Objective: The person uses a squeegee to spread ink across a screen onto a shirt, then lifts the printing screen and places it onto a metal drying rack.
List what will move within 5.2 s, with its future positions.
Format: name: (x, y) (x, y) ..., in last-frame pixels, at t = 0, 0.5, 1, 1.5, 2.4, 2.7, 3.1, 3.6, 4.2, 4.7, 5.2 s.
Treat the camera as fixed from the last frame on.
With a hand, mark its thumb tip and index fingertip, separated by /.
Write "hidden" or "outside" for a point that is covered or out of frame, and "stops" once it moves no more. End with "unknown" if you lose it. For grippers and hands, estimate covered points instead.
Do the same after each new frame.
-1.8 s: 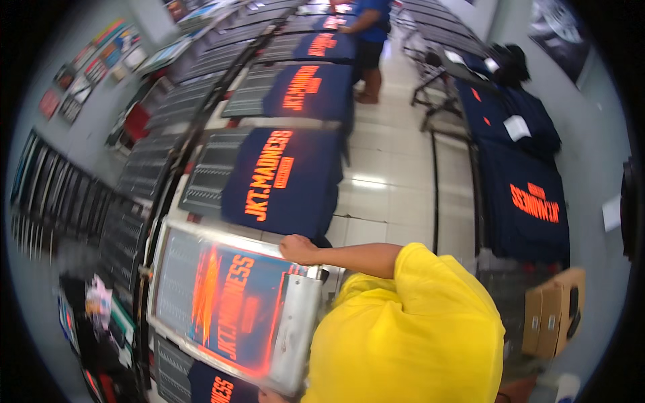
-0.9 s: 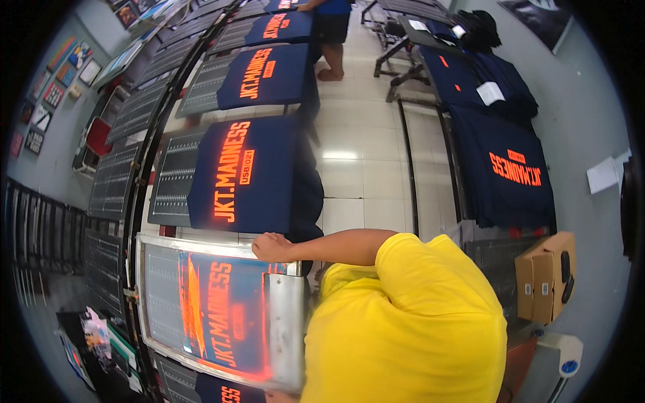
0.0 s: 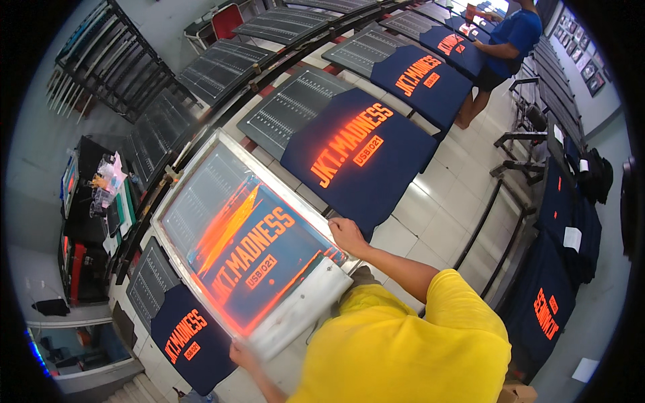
metal-handled squeegee: (300, 307) (300, 307) (294, 314) (287, 302) (224, 223) (223, 226) (229, 240) (282, 277) (229, 218) (287, 285) (304, 298)
left hand: (233, 339)/(239, 340) (233, 333)/(240, 336) (278, 356)/(293, 356) (307, 313)/(319, 308) (314, 310)/(325, 318) (315, 311)/(326, 319) (313, 311)/(326, 315) (315, 311)/(327, 315) (314, 313)/(326, 319) (314, 312)/(325, 319) (314, 314)/(321, 317)
right hand: (330, 222)/(331, 225) (332, 212)/(332, 213) (329, 307)/(308, 304) (308, 289)/(298, 288) (237, 214)/(232, 210) (234, 220)/(230, 215) (241, 233)/(236, 229) (296, 261)/(285, 259) (240, 213)/(234, 207) (307, 281)/(296, 274) (328, 305)/(310, 292)

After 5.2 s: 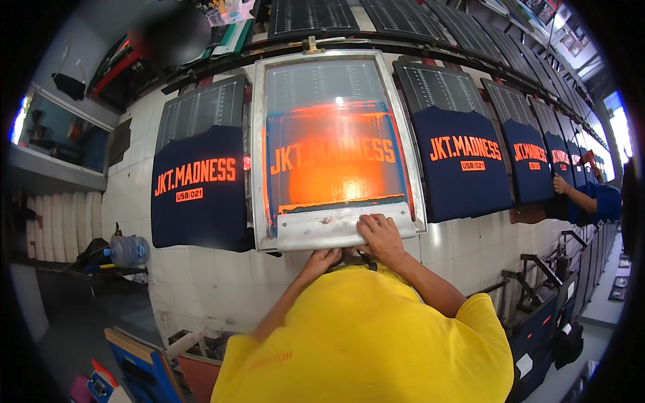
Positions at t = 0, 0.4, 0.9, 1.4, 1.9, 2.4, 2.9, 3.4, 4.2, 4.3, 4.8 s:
metal-handled squeegee: (345, 227) (343, 229) (343, 229) (343, 229) (343, 229) (342, 227) (346, 203) (350, 214) (339, 146) (337, 138) (335, 202)
left hand: (338, 247)/(339, 254) (324, 263)/(328, 264) (243, 228)/(243, 222) (248, 226)/(249, 225) (252, 224)/(250, 222) (283, 249)/(286, 229) (280, 213)/(285, 201) (285, 222)/(292, 210) (283, 167)/(288, 153) (281, 156)/(284, 146) (269, 213)/(277, 199)
right hand: (360, 249)/(360, 225) (395, 204)/(403, 190) (417, 194)/(417, 188) (418, 191)/(417, 187) (421, 188)/(419, 187) (407, 239)/(398, 207) (406, 211)/(408, 200) (412, 219)/(409, 208) (394, 134)/(391, 128) (390, 125)/(386, 118) (403, 197)/(397, 186)

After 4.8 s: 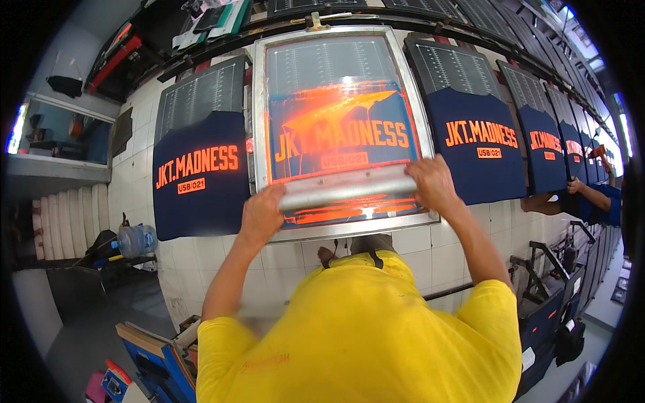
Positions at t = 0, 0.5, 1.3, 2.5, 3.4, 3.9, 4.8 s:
metal-handled squeegee: (345, 189) (339, 192) (341, 151) (336, 110) (349, 205) (353, 219) (351, 221)
left hand: (275, 204)/(282, 189) (273, 201)/(281, 188) (269, 167)/(278, 152) (269, 126)/(277, 117) (279, 217)/(287, 204) (293, 242)/(297, 220) (259, 204)/(258, 198)
right hand: (417, 185)/(410, 174) (408, 196)/(403, 184) (409, 152)/(403, 141) (400, 109)/(397, 102) (420, 200)/(416, 191) (401, 233)/(410, 206) (435, 176)/(433, 174)

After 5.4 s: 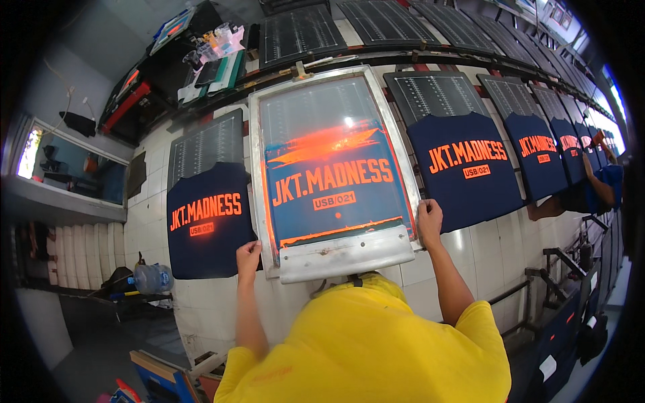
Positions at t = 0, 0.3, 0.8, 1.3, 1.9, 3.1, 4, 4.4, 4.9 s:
aluminium-framed printing screen: (331, 171) (329, 172) (325, 172) (246, 209) (225, 229) (213, 200) stops
left hand: (259, 242)/(260, 243) (257, 242)/(261, 242) (243, 244)/(247, 243) (191, 298)/(197, 298) (186, 323)/(194, 322) (176, 254)/(180, 256) (174, 253)/(179, 258) stops
right hand: (422, 203)/(421, 205) (422, 202)/(420, 204) (419, 202)/(416, 208) (348, 216)/(344, 219) (315, 226)/(313, 229) (289, 228)/(290, 235) (284, 230)/(287, 235) (282, 229)/(285, 232) (276, 232)/(279, 234)

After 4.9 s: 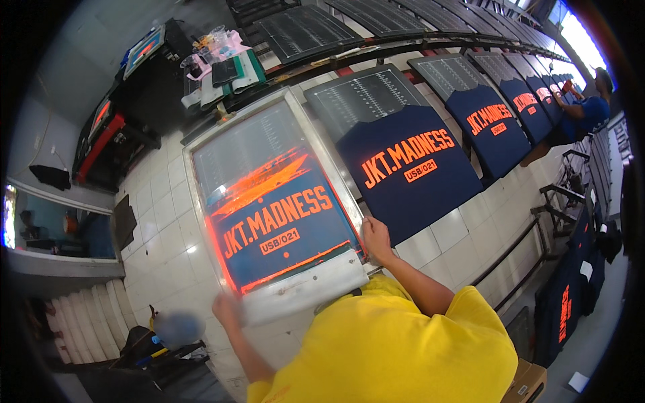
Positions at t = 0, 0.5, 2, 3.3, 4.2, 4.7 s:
metal-handled squeegee: (305, 288) (305, 288) (295, 269) (240, 219) (252, 163) (256, 172)
left hand: (222, 292)/(227, 292) (218, 290)/(227, 292) (310, 297)/(322, 298) (312, 299)/(321, 304) stops
right hand: (365, 219)/(363, 222) (366, 218)/(363, 215) (321, 266)/(311, 260) (262, 226)/(263, 214) (281, 167)/(281, 154) (278, 168)/(273, 159)

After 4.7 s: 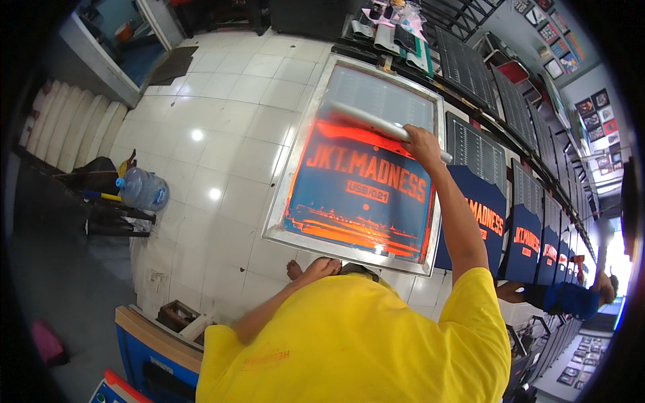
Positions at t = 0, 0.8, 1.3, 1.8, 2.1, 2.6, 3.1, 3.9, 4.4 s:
metal-handled squeegee: (388, 129) (376, 138) (369, 201) (388, 137) (387, 153) (367, 229) (390, 152) (369, 228) (390, 134)
right hand: (403, 142)/(406, 133) (389, 150)/(391, 142) (393, 206)/(390, 197) (403, 147)/(403, 139) (403, 158)/(401, 150) (385, 238)/(389, 231) (403, 164)/(404, 157) (389, 239)/(390, 230) (402, 147)/(405, 140)

